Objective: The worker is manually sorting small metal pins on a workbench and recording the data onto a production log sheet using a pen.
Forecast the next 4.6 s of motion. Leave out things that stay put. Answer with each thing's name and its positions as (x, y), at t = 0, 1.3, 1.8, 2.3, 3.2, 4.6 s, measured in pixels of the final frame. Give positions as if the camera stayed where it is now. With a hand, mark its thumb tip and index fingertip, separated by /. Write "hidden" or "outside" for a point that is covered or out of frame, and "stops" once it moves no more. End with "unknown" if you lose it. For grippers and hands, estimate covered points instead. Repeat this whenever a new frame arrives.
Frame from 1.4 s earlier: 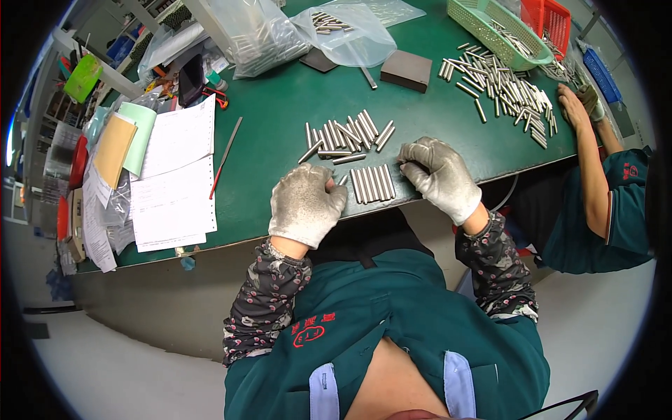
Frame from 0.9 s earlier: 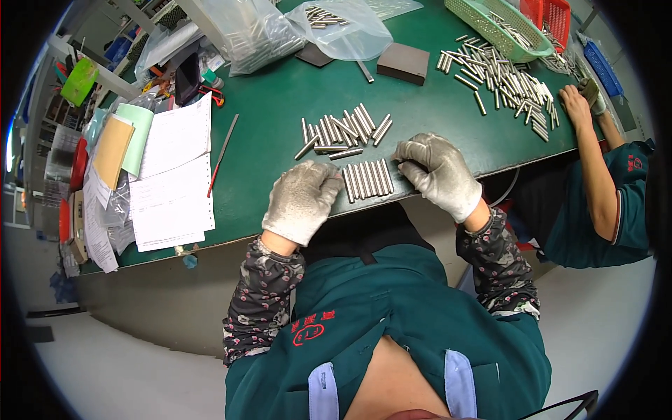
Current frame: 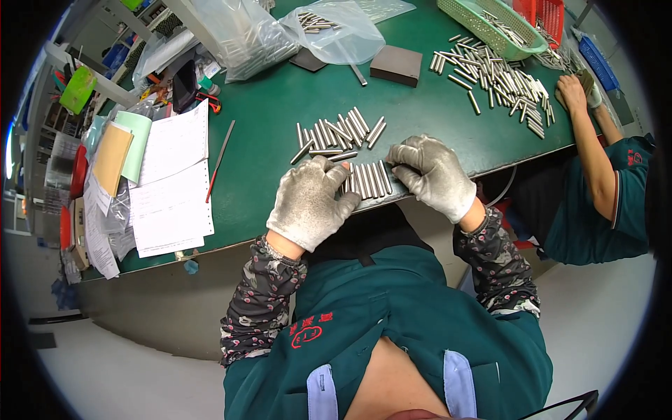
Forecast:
bunch of metal pins: (366, 181) (358, 184) (338, 190) (369, 180) stops
left hand: (354, 200)/(344, 168) (333, 198)/(330, 180) (330, 192)/(325, 179) (349, 197)/(338, 167) (356, 210)/(345, 163) (351, 198)/(337, 171)
right hand: (400, 172)/(393, 158) (408, 172)/(403, 164) (357, 199)/(360, 194) (410, 179)/(413, 175) (397, 133)/(384, 126) (400, 197)/(390, 157)

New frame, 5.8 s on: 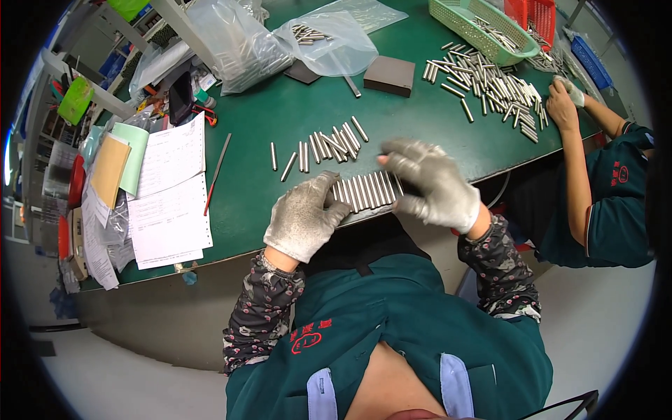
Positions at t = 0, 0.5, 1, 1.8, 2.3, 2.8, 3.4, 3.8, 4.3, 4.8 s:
bunch of metal pins: (365, 191) (347, 201) (366, 194) (367, 196) (372, 205) (361, 237) (338, 135) (335, 133) (332, 130) (329, 128)
left hand: (347, 210)/(334, 181) (353, 215)/(336, 197) (359, 219)/(337, 202) (362, 192)/(358, 180) (358, 247)/(374, 241) (329, 206)/(378, 194) (302, 119)/(349, 99) (288, 111)/(315, 81) (297, 112)/(337, 90) (280, 113)/(332, 93)
right hand: (389, 213)/(382, 163) (375, 238)/(344, 189) (402, 232)/(373, 182) (364, 190)/(364, 163) (362, 229)/(360, 186) (362, 241)/(352, 221) (332, 102)/(340, 82) (296, 122)/(316, 84) (307, 117)/(323, 85) (323, 95)/(325, 80)

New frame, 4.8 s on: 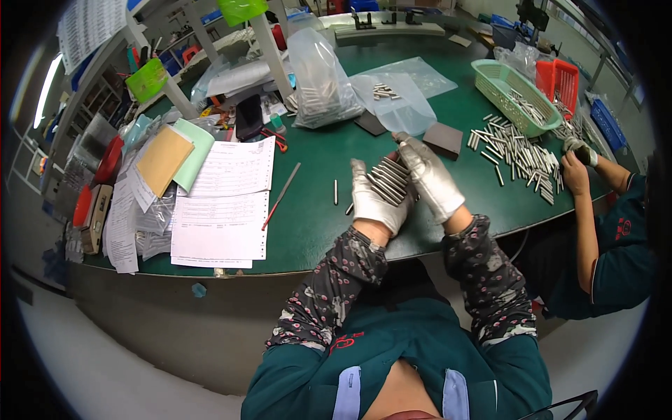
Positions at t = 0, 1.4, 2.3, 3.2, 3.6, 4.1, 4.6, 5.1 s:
bunch of metal pins: (390, 180) (373, 194) (378, 189) (395, 199) (390, 193) (382, 189) (350, 169) (354, 181)
left hand: (351, 158)/(397, 150) (353, 161)/(383, 167) (395, 183)/(401, 180) (408, 182)/(414, 177) (410, 188)/(417, 183) (400, 181)/(405, 178) (362, 160)/(362, 156) (366, 182)/(367, 184)
right hand: (397, 152)/(394, 138) (376, 214)/(363, 173) (383, 218)/(371, 176) (392, 218)/(373, 169) (395, 214)/(375, 170) (384, 210)/(367, 168) (328, 173)/(303, 132) (272, 101)/(271, 84)

